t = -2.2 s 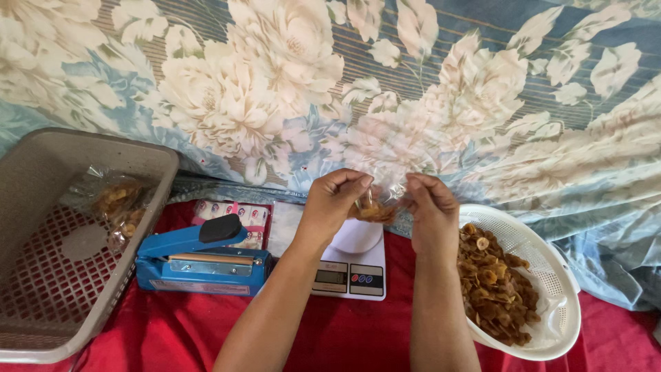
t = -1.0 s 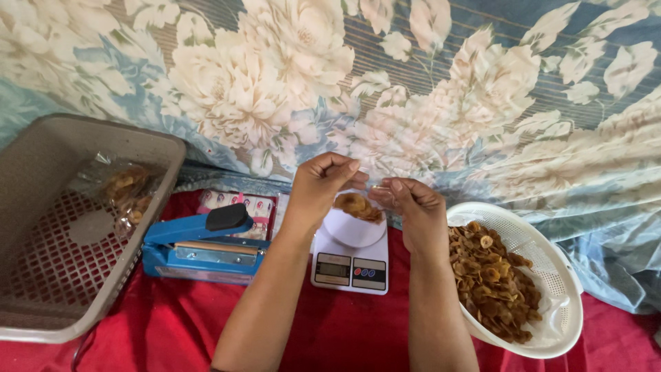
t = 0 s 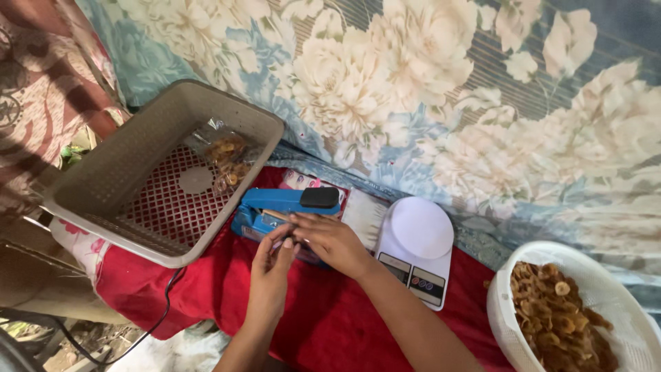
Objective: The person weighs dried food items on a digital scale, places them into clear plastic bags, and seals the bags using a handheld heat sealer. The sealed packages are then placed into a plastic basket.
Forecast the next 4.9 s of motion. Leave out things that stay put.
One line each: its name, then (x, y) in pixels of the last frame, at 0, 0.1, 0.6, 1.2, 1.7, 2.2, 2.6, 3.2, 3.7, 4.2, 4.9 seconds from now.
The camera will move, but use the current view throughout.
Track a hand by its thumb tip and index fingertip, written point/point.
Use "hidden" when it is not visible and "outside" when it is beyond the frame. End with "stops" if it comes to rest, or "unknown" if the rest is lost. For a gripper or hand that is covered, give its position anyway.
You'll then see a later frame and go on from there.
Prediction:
clear plastic bag filled with dried chips: (292, 234) (293, 234) (285, 232) (282, 231) (281, 230) (279, 228) (280, 227) (282, 227) (289, 222) stops
left hand: (287, 243)/(290, 227) (291, 241)/(290, 225) (291, 243)/(280, 225) (286, 239)/(274, 226) (293, 242)/(273, 224) (295, 243)/(264, 222) (295, 244)/(262, 222) (297, 243)/(261, 222) (298, 244)/(262, 223) (296, 238)/(281, 228) (295, 241)/(275, 225)
right hand: (306, 239)/(296, 231) (309, 243)/(296, 235) (306, 245)/(292, 236) (312, 266)/(297, 242) (297, 235)/(283, 212) (292, 229)/(272, 206) (306, 236)/(291, 212) (320, 227)/(308, 210) (326, 237)/(316, 222) stops

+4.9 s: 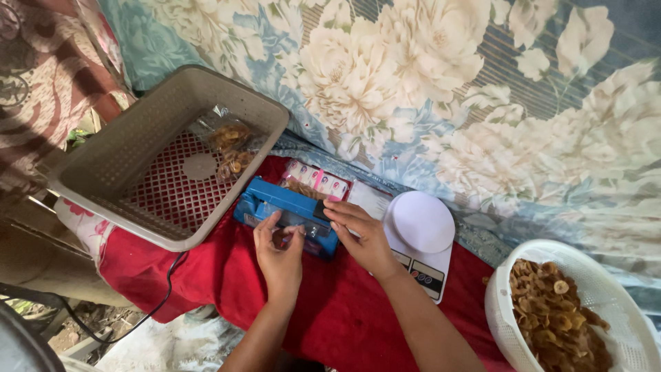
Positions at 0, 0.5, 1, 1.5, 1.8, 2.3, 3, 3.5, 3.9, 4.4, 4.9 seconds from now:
clear plastic bag filled with dried chips: (295, 211) (296, 219) (292, 219) (295, 212) (294, 211) (295, 210) (297, 207) (313, 223) (434, 241) (438, 246) (438, 245)
blue heat sealer: (287, 215) (286, 220) (285, 217) (287, 217) (285, 214) (287, 214) (286, 211) (294, 216) (302, 217) stops
left hand: (300, 229)/(281, 213) (302, 228)/(281, 211) (298, 229)/(277, 214) (281, 231)/(269, 222) (289, 224)/(293, 229) (298, 222)/(302, 233) (301, 224)/(305, 233) (316, 218)/(325, 225) (437, 226)/(432, 235) (434, 240)/(439, 230) (424, 219)/(431, 218)
right hand: (334, 225)/(325, 211) (314, 206)/(308, 191) (317, 219)/(311, 201) (323, 227)/(318, 209) (322, 224)/(319, 209) (323, 223)/(320, 208) (325, 224)/(321, 209) (329, 212)/(331, 181) (413, 244)/(414, 221) (438, 240)/(431, 225) (438, 243)/(434, 232)

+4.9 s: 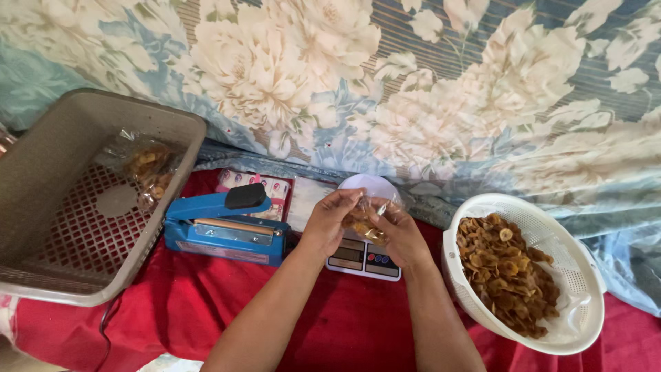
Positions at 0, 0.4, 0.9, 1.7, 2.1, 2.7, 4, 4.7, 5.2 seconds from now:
clear plastic bag filled with dried chips: (369, 219) (369, 218) (370, 216) (134, 141) (119, 185) stops
small clear plastic bag: hidden hidden hidden hidden hidden (326, 208) (396, 204) (423, 205) (433, 205)
left hand: (354, 197)/(361, 194) (359, 199)/(365, 194) (364, 204)/(367, 199) (85, 133)/(94, 134) (213, 174)/(202, 159) (323, 217)/(322, 202) (404, 206)/(391, 206) (407, 197)/(418, 192) (430, 214)/(440, 197)
right hand: (374, 216)/(369, 206) (376, 214)/(370, 200) (376, 211)/(371, 203) (345, 222)/(337, 214) (311, 247)/(311, 237) (303, 239)/(301, 218) (406, 197)/(413, 192) (432, 200)/(439, 186) (518, 232)/(523, 225)

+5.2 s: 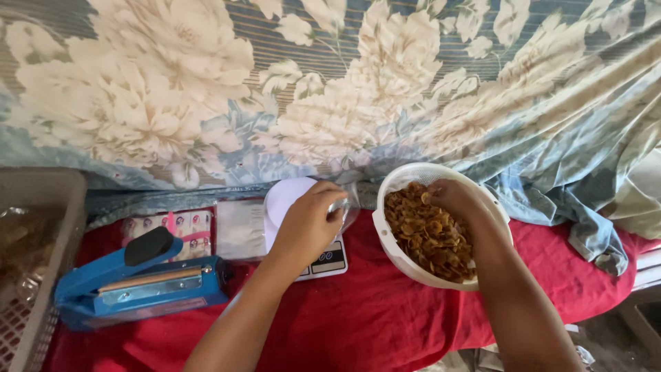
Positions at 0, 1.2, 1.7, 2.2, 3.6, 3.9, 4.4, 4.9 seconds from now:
small clear plastic bag: (344, 206) (359, 222) (347, 226) (340, 222) (329, 200) stops
pinch of dried brown chips: (427, 196) (380, 202) (359, 197) (350, 196) (323, 207) (328, 207) (328, 208) hidden
left hand: (344, 214)/(348, 196) (372, 215)/(368, 212) (355, 207)/(355, 204) (346, 206)/(344, 206) (321, 210)/(328, 189) (329, 209)/(331, 185) (321, 212)/(330, 190) (338, 211)/(338, 194)
right hand: (429, 202)/(432, 195) (386, 212)/(388, 204) (370, 211)/(361, 186) (371, 202)/(360, 181) (347, 202)/(344, 189) (360, 204)/(356, 194) (392, 219)/(389, 210) (372, 193)/(364, 189)

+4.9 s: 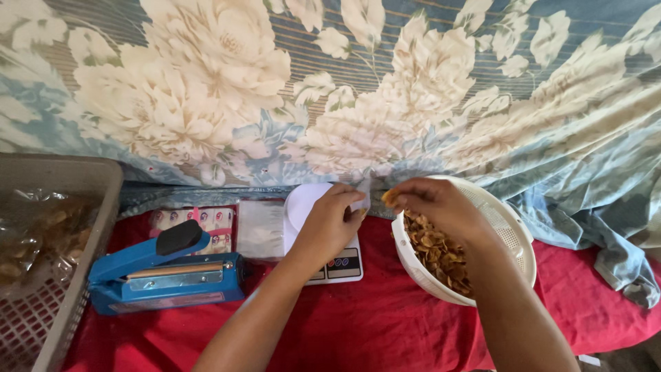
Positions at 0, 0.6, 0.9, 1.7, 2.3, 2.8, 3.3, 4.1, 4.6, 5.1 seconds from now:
small clear plastic bag: (358, 200) (361, 201) (362, 204) (341, 216) (333, 212) (333, 212) (336, 209) (345, 207) (347, 207) (352, 202)
pinch of dried brown chips: (390, 196) (369, 201) (370, 193) hidden hidden hidden hidden hidden hidden hidden
left hand: (364, 214)/(365, 198) (362, 214)/(365, 203) (362, 216)/(365, 204) (340, 215)/(344, 196) (331, 215)/(337, 189) (338, 214)/(335, 190) (338, 208)/(333, 184) (352, 211)/(349, 184) (349, 212)/(352, 184) (353, 218)/(357, 193)
right hand: (399, 199)/(391, 194) (373, 202)/(368, 184) (374, 198)/(364, 187) (354, 212)/(346, 204) (353, 195)/(347, 189) (346, 184)/(330, 177) (339, 188)/(337, 179) (447, 232)/(438, 207) (463, 217)/(457, 208) (443, 215)/(441, 212)

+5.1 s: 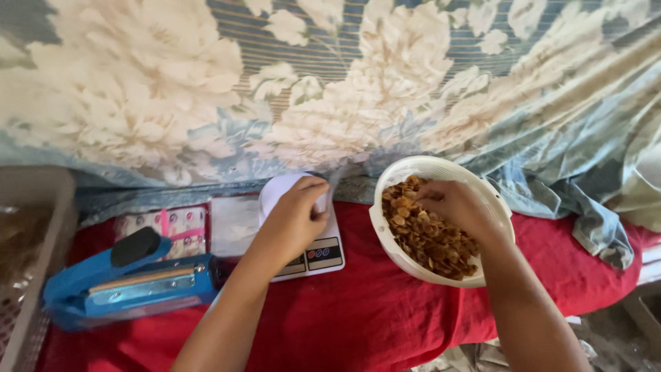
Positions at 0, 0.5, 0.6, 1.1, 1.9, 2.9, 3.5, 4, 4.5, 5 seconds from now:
small clear plastic bag: (324, 196) (328, 206) (326, 196) (331, 198) (331, 200) (336, 208) stops
left hand: (326, 213)/(329, 186) (331, 216)/(334, 192) (324, 213)/(327, 189) (323, 208)/(328, 186) (325, 210)/(325, 186) (338, 217)/(333, 199) (332, 220)/(333, 196) (338, 222)/(338, 202) (330, 216)/(329, 190) (329, 218)/(332, 193)
right hand: (419, 203)/(417, 200) (346, 200)/(333, 194) (358, 195)/(340, 185) (431, 221)/(437, 222) (376, 188)/(373, 179) (363, 200)/(350, 190) (407, 211)/(404, 210) (373, 199)/(355, 188) (429, 209)/(425, 195) (430, 203)/(430, 204)

